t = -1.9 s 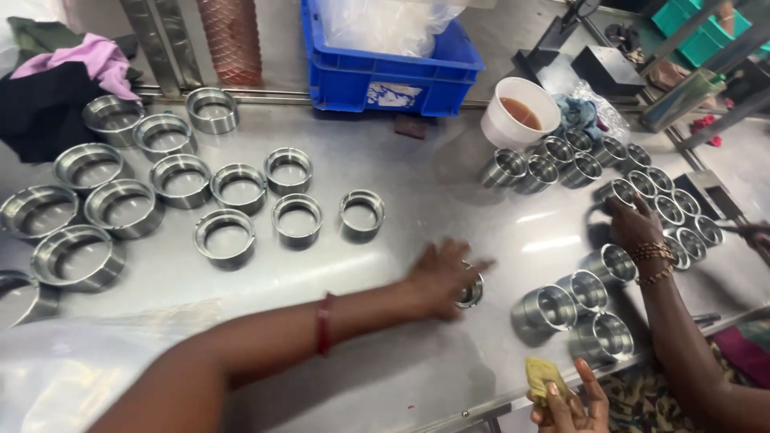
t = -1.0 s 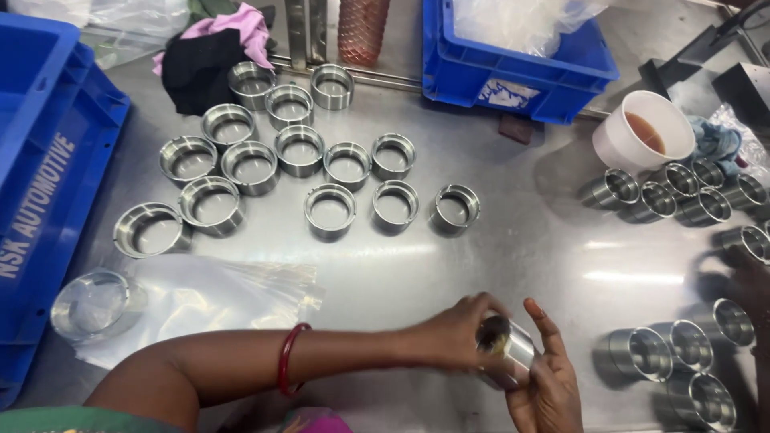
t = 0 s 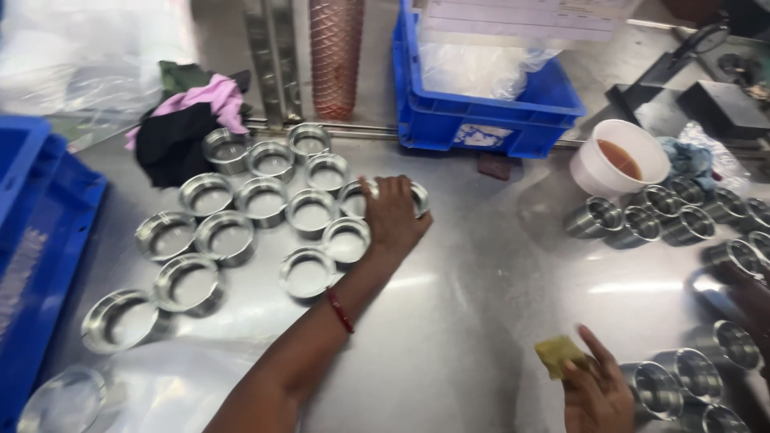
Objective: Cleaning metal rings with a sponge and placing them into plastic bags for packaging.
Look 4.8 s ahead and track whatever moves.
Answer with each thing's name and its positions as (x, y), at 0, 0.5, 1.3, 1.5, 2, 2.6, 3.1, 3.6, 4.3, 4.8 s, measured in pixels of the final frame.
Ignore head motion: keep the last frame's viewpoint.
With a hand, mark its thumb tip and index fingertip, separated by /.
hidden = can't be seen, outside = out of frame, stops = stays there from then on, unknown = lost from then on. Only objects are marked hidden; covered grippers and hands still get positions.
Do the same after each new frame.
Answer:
yellow sponge: (558, 355) (629, 154) (674, 164) outside outside outside (490, 428) (400, 401) (409, 391) (583, 413)
metal ring: (410, 200) (363, 166) (346, 164) stops
metal ring: (359, 198) (324, 186) (305, 190) stops
metal ring: (346, 241) (318, 226) (297, 232) stops
metal ring: (650, 391) (650, 391) (650, 391) (650, 391) (629, 369) (489, 379) (383, 411) (393, 416) (419, 425) (338, 232)
metal ring: (693, 375) hidden hidden hidden (667, 359) (530, 348) (457, 355) stops
metal ring: (719, 422) hidden hidden hidden (711, 430) (540, 400) outside stops
metal ring: (731, 345) (731, 345) (731, 345) (731, 345) (717, 342) (569, 329) (502, 337) stops
left hand: (430, 215)/(402, 181) (381, 179)/(350, 143) (374, 181)/(353, 137) (497, 248)/(513, 217) (704, 423)/(743, 374) (512, 387)/(544, 346) (385, 432)/(407, 361) outside/(420, 361) outside/(443, 365) (434, 365)/(475, 294)
right hand: (578, 366)/(582, 336) (631, 156)/(639, 140) (676, 167)/(701, 157) outside outside outside/(647, 432) (496, 418)/(516, 378) (437, 406)/(453, 331) (450, 404)/(454, 343) (596, 427)/(599, 403)

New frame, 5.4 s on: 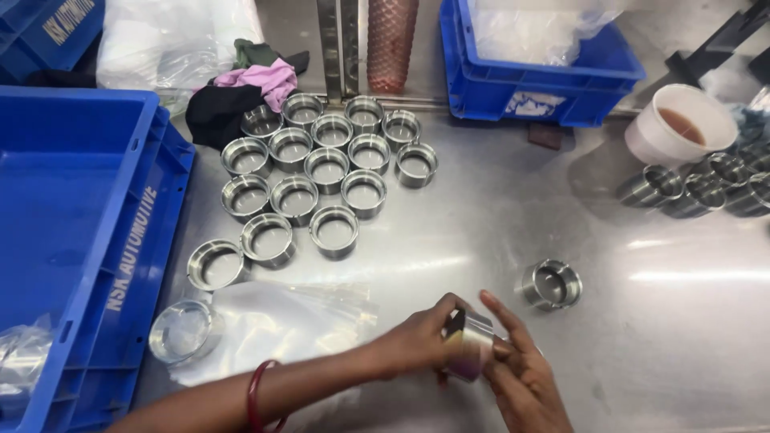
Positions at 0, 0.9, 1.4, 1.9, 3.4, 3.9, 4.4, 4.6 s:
yellow sponge: (455, 340) (508, 357) (535, 365) (592, 390) (596, 374) hidden hidden hidden
black cloth: (220, 113) (220, 113) (220, 113) (220, 113) (220, 113) (203, 117) (255, 43) (490, 182)
metal ring: (469, 344) (429, 200) (429, 200) (429, 200) (400, 202) (405, 207) stops
metal ring: (512, 357) (523, 356) (519, 344) (430, 144) stops
metal ring: (551, 285) (551, 285) (551, 285) (541, 293) (440, 192) (440, 184) stops
left hand: (479, 342)/(465, 323) (535, 387)/(530, 336) (512, 368)/(535, 309) (530, 330)/(556, 293) (450, 213)/(456, 165) (245, 108)/(209, 66) (246, 58)/(232, 33) (434, 223)/(454, 192)

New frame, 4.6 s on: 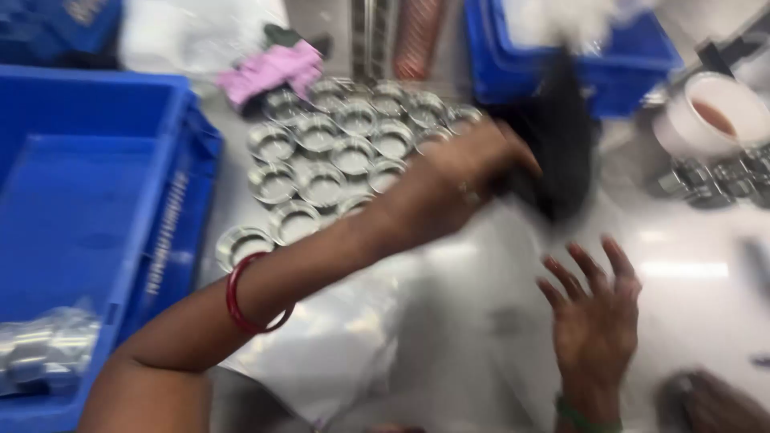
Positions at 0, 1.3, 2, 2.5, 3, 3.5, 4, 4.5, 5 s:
black cloth: (551, 150) (674, 301) (610, 309) (509, 356) outside (447, 358) (628, 364) stops
metal ring: (433, 184) (433, 184) (433, 184) (433, 184) (433, 184) (433, 184) (433, 184) (434, 173) (419, 265)
clear plastic bag: hidden hidden hidden hidden hidden hidden (261, 351) (283, 328) (297, 301)
left hand: (485, 194)/(515, 159) (337, 289)/(346, 265) (340, 350)/(357, 327) (443, 408)/(465, 355) (413, 304)/(416, 328) (400, 329)/(395, 306) (318, 394)/(317, 374) (358, 345)/(337, 340) (350, 309)/(344, 315)
right hand: (631, 285)/(613, 248) (617, 329)/(675, 311) (558, 349)/(613, 323) (524, 367)/(523, 344) (416, 363)/(414, 326) (494, 347)/(486, 323) (463, 261)/(463, 234) (416, 205)/(430, 153) (412, 285)/(426, 237)

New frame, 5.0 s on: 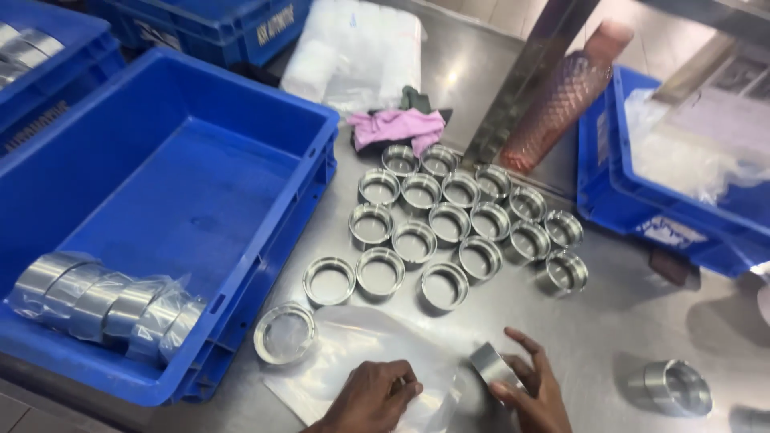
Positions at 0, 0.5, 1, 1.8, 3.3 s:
metal ring: (496, 367) (453, 375) (434, 401) (506, 387) (497, 335)
metal ring: (564, 272) (564, 272) (564, 272) (564, 272) (477, 411)
clear plastic bag: (391, 367) (408, 407) (467, 405) (507, 388) (498, 335)
left hand: (418, 388)/(408, 392) (439, 366)/(423, 361) outside/(444, 365) outside/(459, 408) (464, 403)/(447, 395)
right hand: (484, 386)/(506, 338) (459, 368)/(471, 351) (461, 412)/(461, 390) (511, 364)/(532, 341) (477, 415)/(481, 399)

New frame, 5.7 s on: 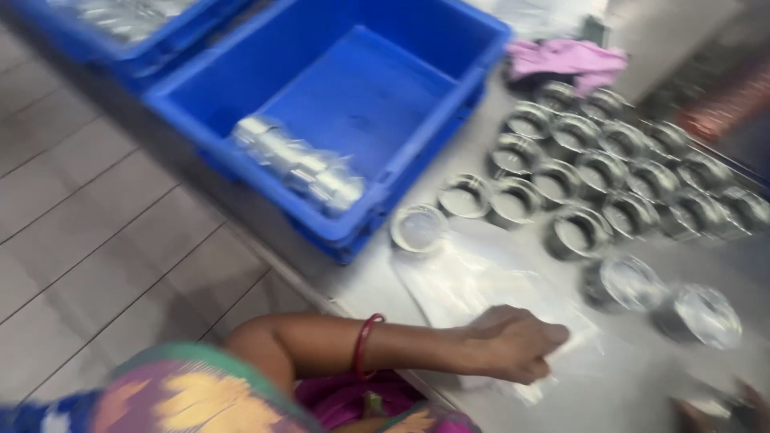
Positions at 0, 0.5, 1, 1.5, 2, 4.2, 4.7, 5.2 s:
metal ring: (699, 316) (699, 316) (699, 316) (699, 316) (699, 316) (253, 88) hidden hidden
metal ring: hidden (647, 420) (615, 407) (637, 396) (691, 407) (227, 70) hidden hidden
clear plastic bag: (703, 315) (703, 315) (703, 315) (703, 315) (703, 315) (252, 88) hidden hidden
clear plastic bag: (529, 337) (538, 335) (603, 402) outside (691, 407) (227, 70) hidden hidden
left hand: (539, 364)/(542, 348) (590, 369)/(569, 376) (650, 395)/(627, 383) (613, 405)/(627, 369) (716, 401)/(667, 368) (273, 113)/(262, 74) (284, 66)/(271, 112) unknown

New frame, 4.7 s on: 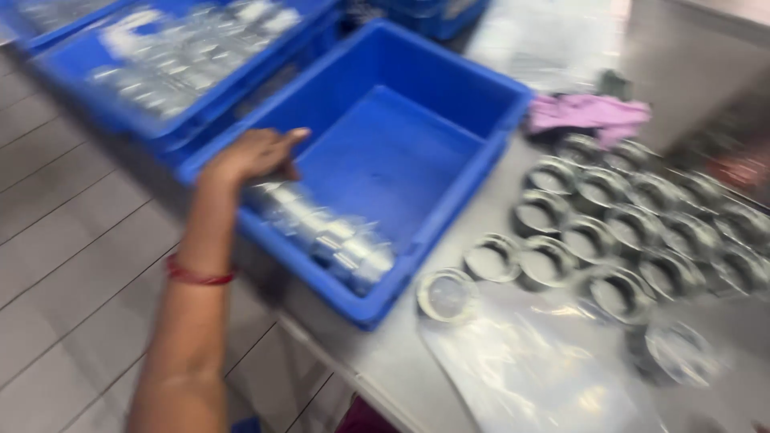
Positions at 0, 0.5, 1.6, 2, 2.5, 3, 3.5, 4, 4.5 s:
metal ring: outside outside outside outside outside outside outside outside (703, 409)
clear plastic bag: hidden hidden (556, 405) outside outside outside outside outside (708, 410)

